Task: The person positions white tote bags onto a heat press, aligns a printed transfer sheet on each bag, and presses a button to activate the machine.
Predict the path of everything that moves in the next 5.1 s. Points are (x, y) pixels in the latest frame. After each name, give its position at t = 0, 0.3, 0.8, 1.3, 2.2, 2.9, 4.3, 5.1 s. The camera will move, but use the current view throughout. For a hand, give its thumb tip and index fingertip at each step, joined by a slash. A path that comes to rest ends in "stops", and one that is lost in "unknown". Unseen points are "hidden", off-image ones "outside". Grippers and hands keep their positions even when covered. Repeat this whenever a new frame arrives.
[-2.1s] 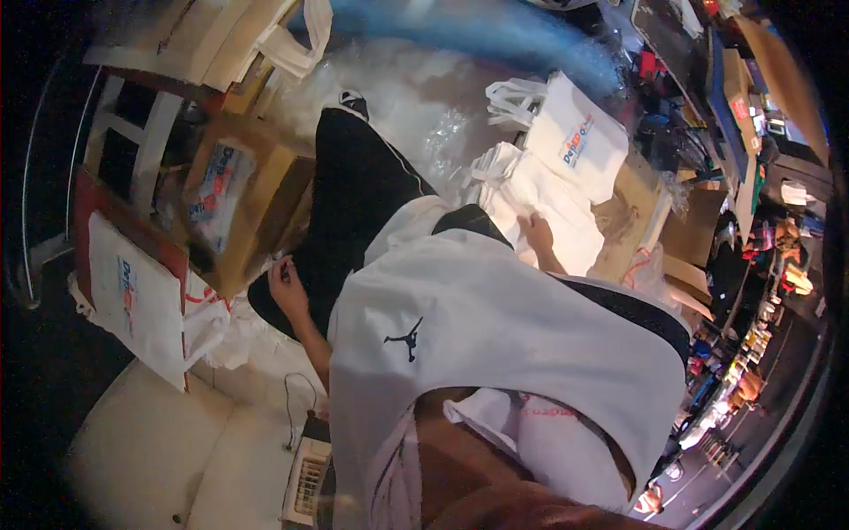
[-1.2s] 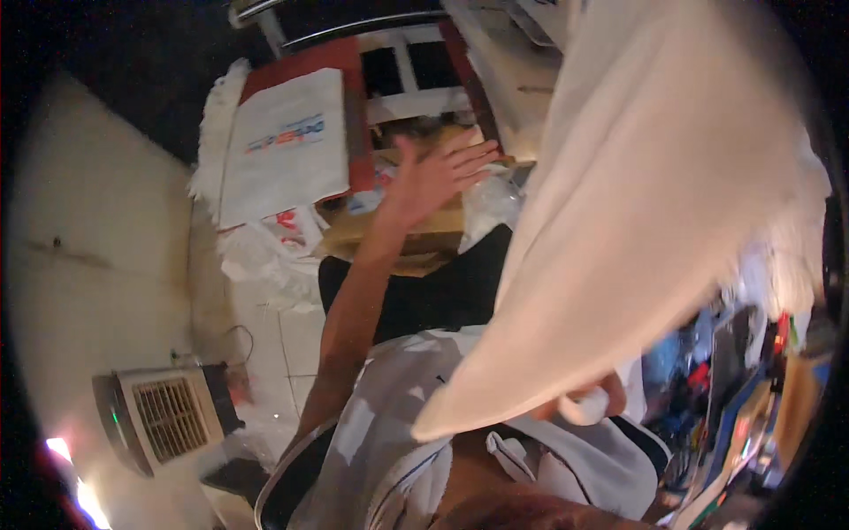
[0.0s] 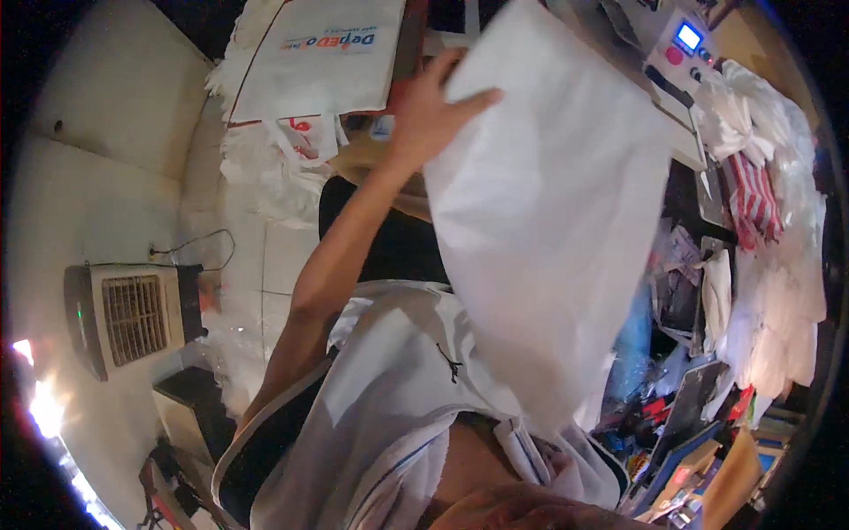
white tote bag: (544, 212) (472, 117) (355, 70) (333, 57) (346, 58) stops
printed logo transfer sheet: (441, 121) (441, 121) (441, 121) (441, 121) (441, 121) (475, 121) (341, 31) (335, 40)
heat press head with control panel: (643, 60) (643, 60) (643, 60) (643, 60) (643, 60) (643, 60) (643, 60) (610, 31)
left hand: (503, 100)/(470, 60) (326, 84)/(348, 87) (238, 91)/(243, 99) (263, 44)/(258, 48) (238, 54)/(232, 50) (379, 179)/(382, 177) (324, 37)/(305, 32) (346, 58)/(316, 40)
right hand: (627, 234)/(603, 218) (600, 159)/(583, 152) (466, 51)/(463, 57) (392, 34)/(409, 27) (498, 80)/(502, 80) (516, 154)/(522, 152) (384, 35)/(392, 34) (672, 65)/(682, 73)

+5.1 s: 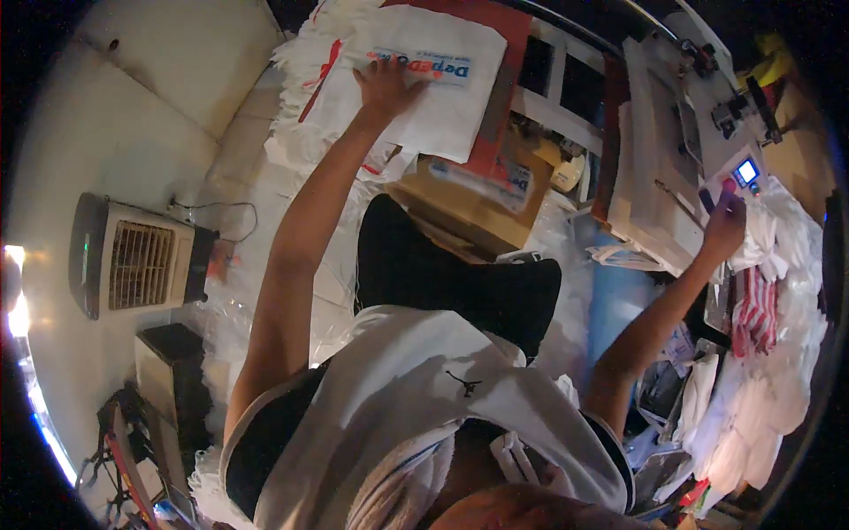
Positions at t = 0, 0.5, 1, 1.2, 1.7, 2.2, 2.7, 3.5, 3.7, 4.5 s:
white tote bag: (422, 83) (422, 83) (415, 81) (408, 83) (421, 145) (421, 145) (421, 145) (421, 145) (421, 145) hidden
heat press head with control panel: (683, 152) (684, 153) (680, 147) (665, 128) (601, 112) (498, 69) (450, 37) (451, 43) (473, 36) (473, 36)
left hand: (426, 87)/(400, 57) (351, 132)/(339, 114) (346, 132)/(337, 116) (378, 199)/(371, 187) (411, 242)/(402, 226) (405, 242)/(400, 226) (404, 239)/(396, 224) (494, 237)/(494, 218) (579, 218)/(576, 208) (634, 154)/(638, 152)
right hand: (722, 188)/(727, 195) (713, 212)/(712, 195) (698, 187)/(706, 187) (684, 169)/(691, 168) (608, 117)/(621, 116) (475, 54)/(485, 48) (399, 30)/(402, 26) (444, 67)/(446, 49) (631, 188)/(634, 178) (647, 229)/(652, 228)

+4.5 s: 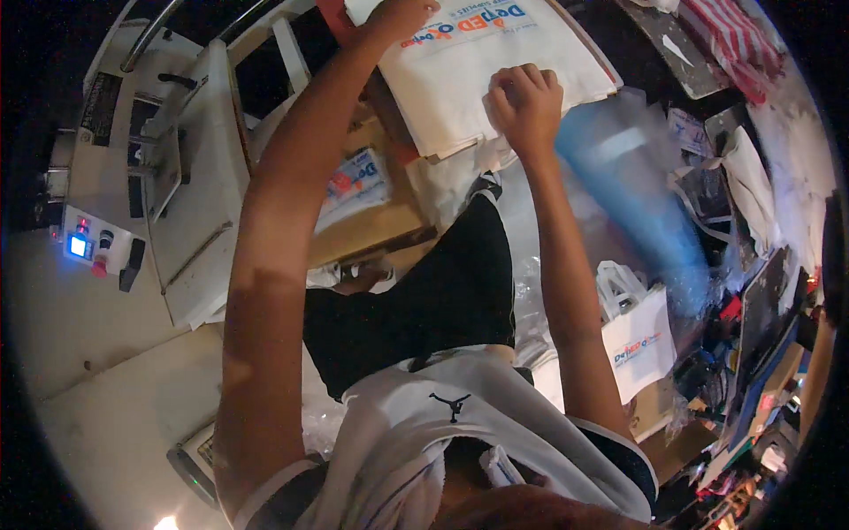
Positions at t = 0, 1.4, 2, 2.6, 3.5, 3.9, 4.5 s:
left hand: (422, 25)/(426, 17) (417, 11)/(415, 8) (417, 16)/(424, 12) (430, 11)/(437, 10) (430, 15)/(427, 11) (424, 19)/(423, 14) (466, 40)/(457, 31)

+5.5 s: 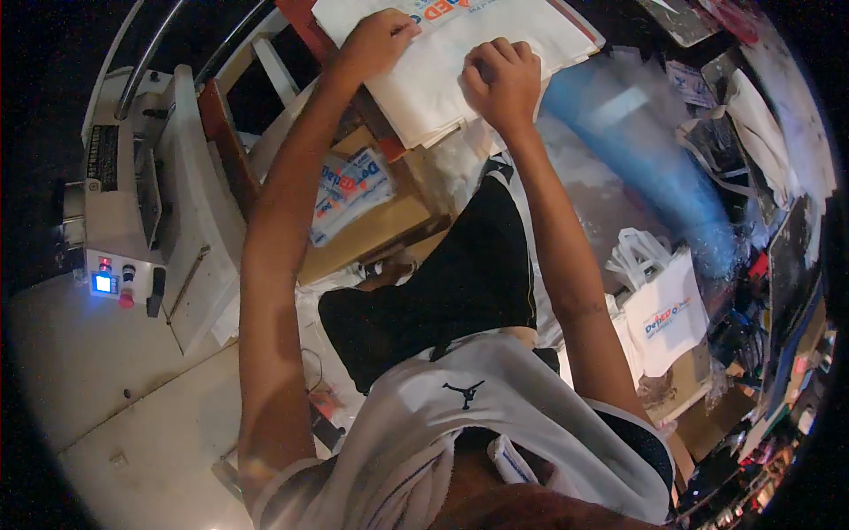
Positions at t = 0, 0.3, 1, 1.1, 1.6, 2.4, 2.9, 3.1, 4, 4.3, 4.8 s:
left hand: (411, 29)/(411, 25) (418, 52)/(415, 25) (398, 76)/(364, 53) (403, 75)/(368, 53) (407, 72)/(377, 53) (408, 76)/(376, 61) (405, 70)/(371, 44) (406, 69)/(371, 45) (410, 69)/(376, 47) (409, 68)/(372, 47) (411, 72)/(380, 46)
right hand: (469, 67)/(476, 62) (469, 67)/(476, 63) (435, 50)/(433, 37) (408, 52)/(401, 39) (397, 26)/(397, 23) (412, 12)/(418, 10) (401, 18)/(401, 19) (403, 27)/(394, 28) (396, 28)/(410, 21) (395, 28)/(393, 25) (390, 31)/(396, 26)

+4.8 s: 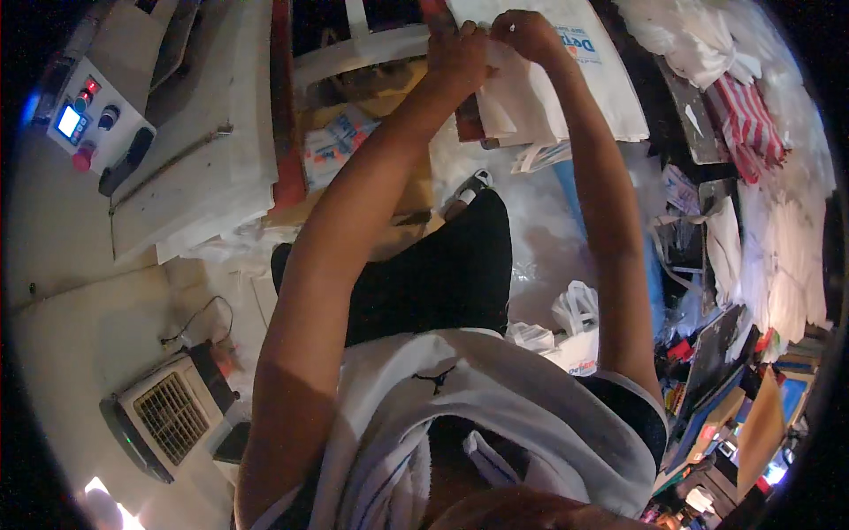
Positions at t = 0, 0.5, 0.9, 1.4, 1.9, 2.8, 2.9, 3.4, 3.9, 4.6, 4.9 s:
left hand: (493, 75)/(478, 37) (484, 74)/(469, 40) (486, 72)/(466, 34) (498, 71)/(491, 30) (498, 75)/(487, 38) (406, 252)/(402, 245) (390, 264)/(387, 259) (371, 256)/(374, 251) (365, 246)/(363, 252) (353, 250)/(354, 256) (348, 256)/(353, 259)
right hand: (495, 31)/(498, 30) (488, 29)/(501, 21) (489, 31)/(503, 26) (498, 28)/(509, 22) (508, 18)/(519, 14) (449, 239)/(457, 245) (425, 253)/(432, 253) (420, 248)/(423, 242) (434, 246)/(437, 240) (470, 148)/(474, 138) (659, 141)/(660, 140)

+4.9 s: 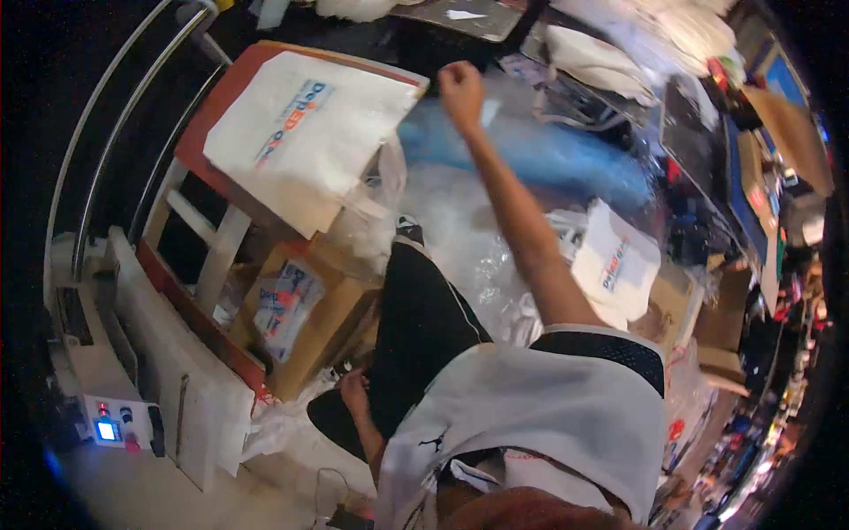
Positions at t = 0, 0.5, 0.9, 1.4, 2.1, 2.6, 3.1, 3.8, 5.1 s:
small scrap of transfer film: (464, 15) (449, 18) (458, 21) (261, 148) (266, 154) (258, 163) (268, 150) (279, 149) (267, 176)
left hand: (355, 374)/(361, 372) (358, 378)/(362, 377) (358, 367)/(361, 367) (336, 266)/(334, 262) (293, 233)/(286, 230) (271, 185)/(261, 184) (269, 187)/(261, 188) (277, 184)/(261, 185) (268, 191)/(262, 186)
right hand: (437, 74)/(439, 71) (449, 36)/(456, 12) (452, 23)/(449, 14) (265, 134)/(265, 130) (273, 151)/(276, 143) (263, 160)/(266, 147) (270, 152)/(277, 137) (282, 131)/(283, 126) (276, 178)/(285, 154)

